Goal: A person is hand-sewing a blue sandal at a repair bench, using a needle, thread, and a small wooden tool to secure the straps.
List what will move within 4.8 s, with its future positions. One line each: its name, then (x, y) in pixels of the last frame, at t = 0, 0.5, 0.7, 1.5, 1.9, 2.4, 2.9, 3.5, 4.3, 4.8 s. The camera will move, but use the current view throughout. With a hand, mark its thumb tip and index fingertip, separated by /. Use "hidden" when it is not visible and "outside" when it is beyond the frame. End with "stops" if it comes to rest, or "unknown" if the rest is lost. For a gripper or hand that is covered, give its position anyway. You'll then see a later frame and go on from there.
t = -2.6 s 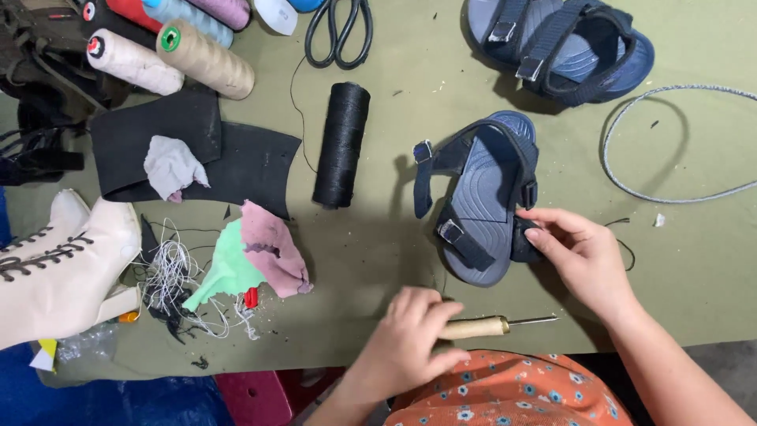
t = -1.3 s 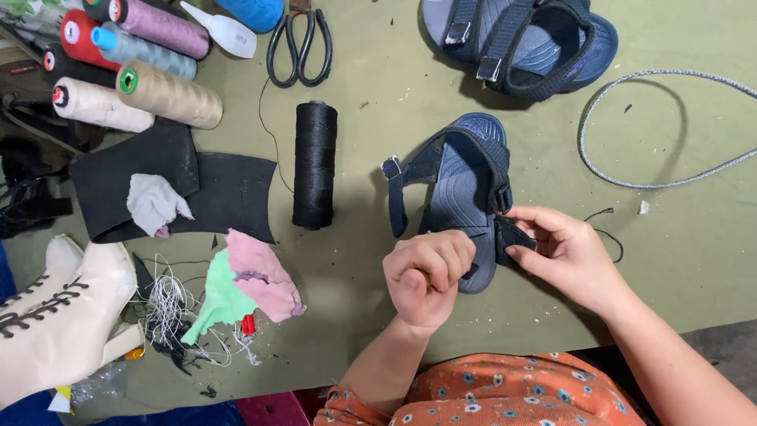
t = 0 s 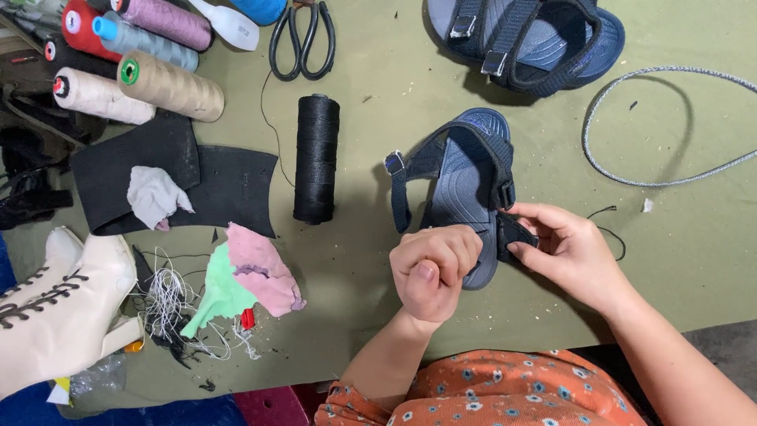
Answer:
blue sandal: (466, 195) (466, 195) (467, 195) (468, 190) (468, 190) (468, 190) (468, 190) (468, 190) (468, 203) (450, 221)
left hand: (431, 265)/(450, 282) (439, 269)/(456, 285) (444, 262)/(459, 284) (483, 242)/(492, 275) (516, 246)/(509, 235) (463, 270)/(475, 249) (491, 248)/(504, 244) (518, 240)/(515, 252) (442, 287)/(450, 255) (452, 298)/(454, 266)
right hand: (512, 248)/(504, 215) (513, 248)/(506, 215) (512, 248)/(506, 214) (536, 226)/(525, 228) (441, 303)/(444, 251) (443, 298)/(446, 260) (451, 297)/(453, 267) (463, 293)/(464, 270) (479, 131)/(486, 95) (425, 176)/(417, 158)

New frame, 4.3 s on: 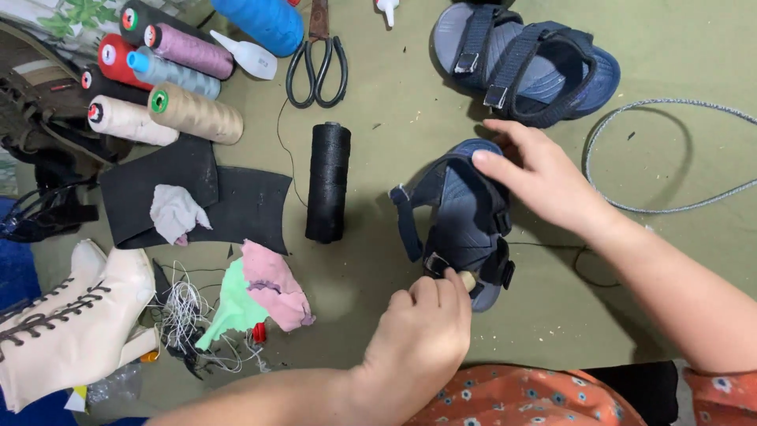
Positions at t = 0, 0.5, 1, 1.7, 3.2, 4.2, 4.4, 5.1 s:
blue sandal: (468, 225) (452, 241) (447, 236) (460, 237) (479, 304) (492, 297) (445, 251) (476, 284)
wooden-handled awl: (465, 282) hidden hidden (414, 278) hidden hidden (439, 305) (436, 321)
left hand: (443, 306)/(451, 275) (453, 317)/(455, 285) (447, 312)/(447, 277) (428, 281)/(414, 292) (436, 328)/(443, 319) (451, 327)/(450, 322) (445, 311)/(444, 301) (439, 329)/(434, 321)
right hand: (477, 158)/(485, 124) (428, 198)/(421, 182) (415, 181)/(427, 179) (430, 149)/(430, 162) (455, 366)/(457, 309) (488, 346)/(472, 279) (493, 297)/(481, 226) (492, 350)/(499, 258)

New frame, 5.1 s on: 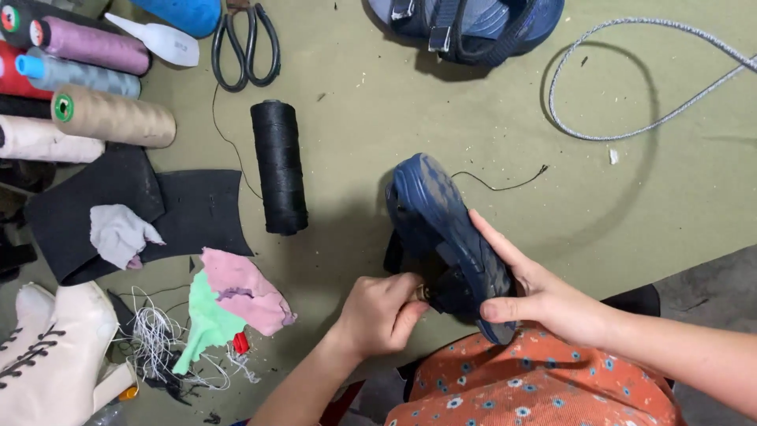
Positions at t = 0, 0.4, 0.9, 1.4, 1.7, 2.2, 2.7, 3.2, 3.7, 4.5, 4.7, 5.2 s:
blue sandal: (453, 246) (455, 241) (453, 229) (458, 222) (462, 225) (467, 234) (467, 221) (418, 182) (391, 179) (372, 178) (355, 172) (404, 213)
wooden-handled awl: (419, 292) (418, 274) hidden hidden hidden hidden hidden hidden hidden hidden hidden hidden
left hand: (423, 301)/(417, 293) (422, 281)/(406, 278) (431, 273)/(426, 283) (438, 259)/(432, 287) (441, 264)/(441, 285) (441, 267)/(443, 286) (450, 261)/(441, 259) (426, 250)/(423, 264) (401, 214)/(386, 218) (413, 180)/(409, 176) (424, 189)/(421, 182) (388, 267)/(387, 246)
right hand: (480, 310)/(472, 214) (477, 294)/(467, 209) (478, 273)/(464, 199) (484, 258)/(462, 188) (490, 260)/(462, 195) (495, 267)/(459, 200) (494, 255)/(457, 186) (467, 229)/(432, 126) (323, 190)/(372, 125) (321, 180)/(358, 83) (309, 163)/(298, 30) (372, 175)/(390, 114)

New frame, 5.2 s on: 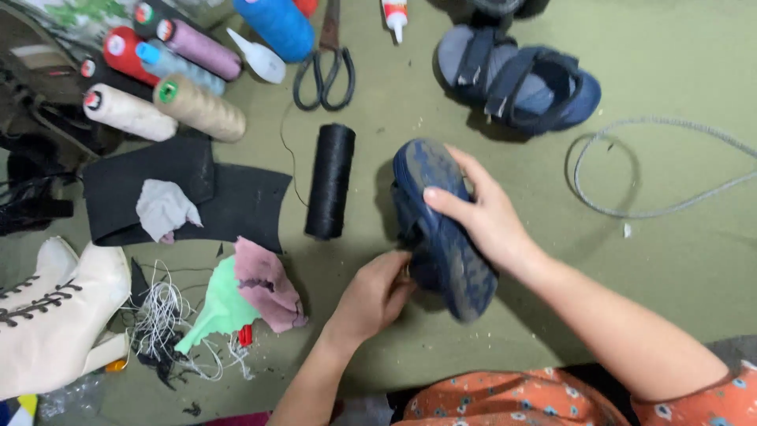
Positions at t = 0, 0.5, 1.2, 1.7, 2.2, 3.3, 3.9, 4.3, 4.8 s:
blue sandal: (442, 231) (487, 274) (504, 296) (494, 300) (492, 301) (525, 212) (492, 223) (422, 204) (439, 258)
wooden-handled awl: hidden (432, 303) (454, 310) (445, 319) (441, 324) hidden (461, 280) (425, 241) (430, 284)
left hand: (414, 279)/(416, 260) (446, 313)/(441, 297) (462, 322)/(466, 306) (456, 329)/(434, 323) (452, 337)/(430, 332) (503, 260)/(493, 253) (472, 299)/(469, 260) (408, 244)/(413, 232) (415, 279)/(410, 278)
right hand: (426, 191)/(445, 148) (497, 335)/(481, 258) (507, 344)/(489, 280) (485, 358)/(482, 292) (479, 368)/(477, 300) (484, 300)/(488, 240) (528, 254)/(478, 177) (408, 135)/(406, 138) (435, 231)/(415, 205)

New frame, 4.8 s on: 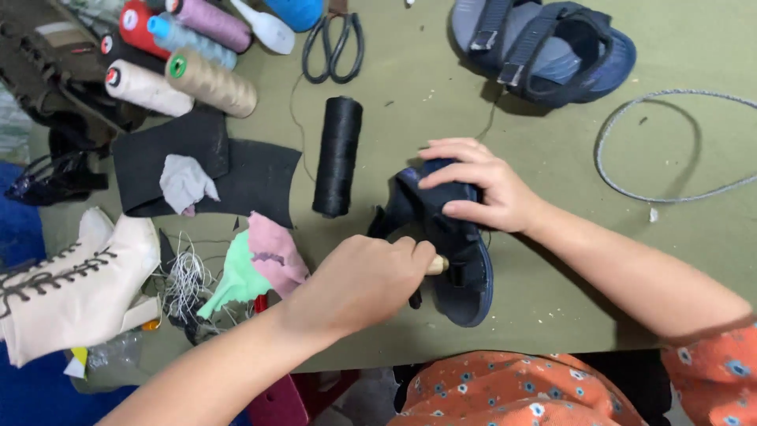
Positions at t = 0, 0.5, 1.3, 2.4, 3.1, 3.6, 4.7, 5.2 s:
blue sandal: (447, 239) (458, 230) (464, 242) (477, 273) (492, 259) (495, 258) (419, 133) (403, 113)
wooden-handled awl: (435, 265) (453, 263) (425, 274) (426, 317) (454, 282) (459, 282) (436, 190) (402, 167)
left hand: (420, 260)/(415, 259) (452, 276)/(429, 279) (430, 287)/(420, 265) (442, 305)/(445, 334) (460, 294)/(449, 274) (466, 296)/(458, 282) (450, 193)/(437, 178) (409, 177)/(391, 162)
right hand: (444, 211)/(425, 183) (437, 188)/(453, 190) (518, 254)/(486, 215) (508, 311)/(469, 247) (525, 293)/(488, 228) (531, 290)/(489, 227) (484, 174)/(487, 106) (453, 133)/(449, 112)

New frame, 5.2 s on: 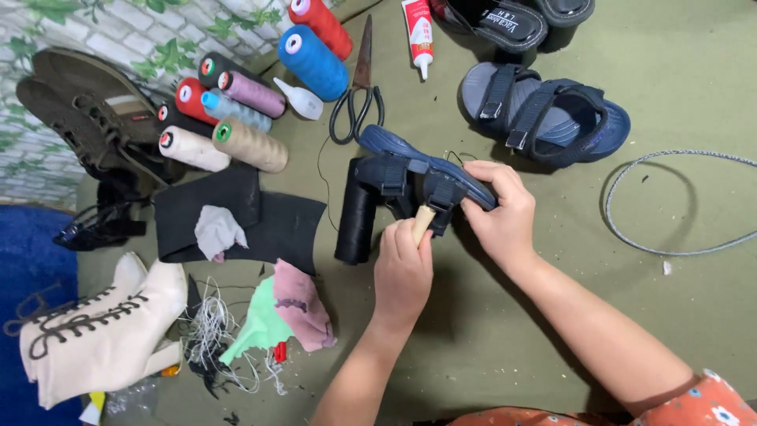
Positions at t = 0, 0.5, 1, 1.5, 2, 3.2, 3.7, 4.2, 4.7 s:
blue sandal: (423, 175) (437, 176) (437, 173) (438, 177) (429, 190) (424, 194) (421, 194) (424, 185) (424, 193)
wooden-handled awl: (422, 222) (431, 218) (426, 212) (429, 220) (414, 238) (408, 245) (408, 246) (426, 236) (415, 229)
length of black thread: (457, 157) (457, 157) (457, 157) (457, 157) (488, 171) (479, 197) (514, 177) (577, 147) (521, 163)
left hand: (429, 232)/(413, 218) (437, 227)/(429, 222) (429, 219)/(423, 211) (436, 226)/(427, 219) (425, 242)/(416, 234) (421, 247)/(410, 237) (419, 248)/(408, 238) (432, 251)/(420, 230) (418, 242)/(414, 224)
right hand: (469, 193)/(465, 175) (480, 198)/(478, 184) (481, 200)/(478, 187) (482, 205)/(477, 189) (532, 162)/(518, 139) (483, 195)/(497, 206) (602, 163)/(602, 171) (603, 115)/(598, 125) (583, 79)/(580, 90)

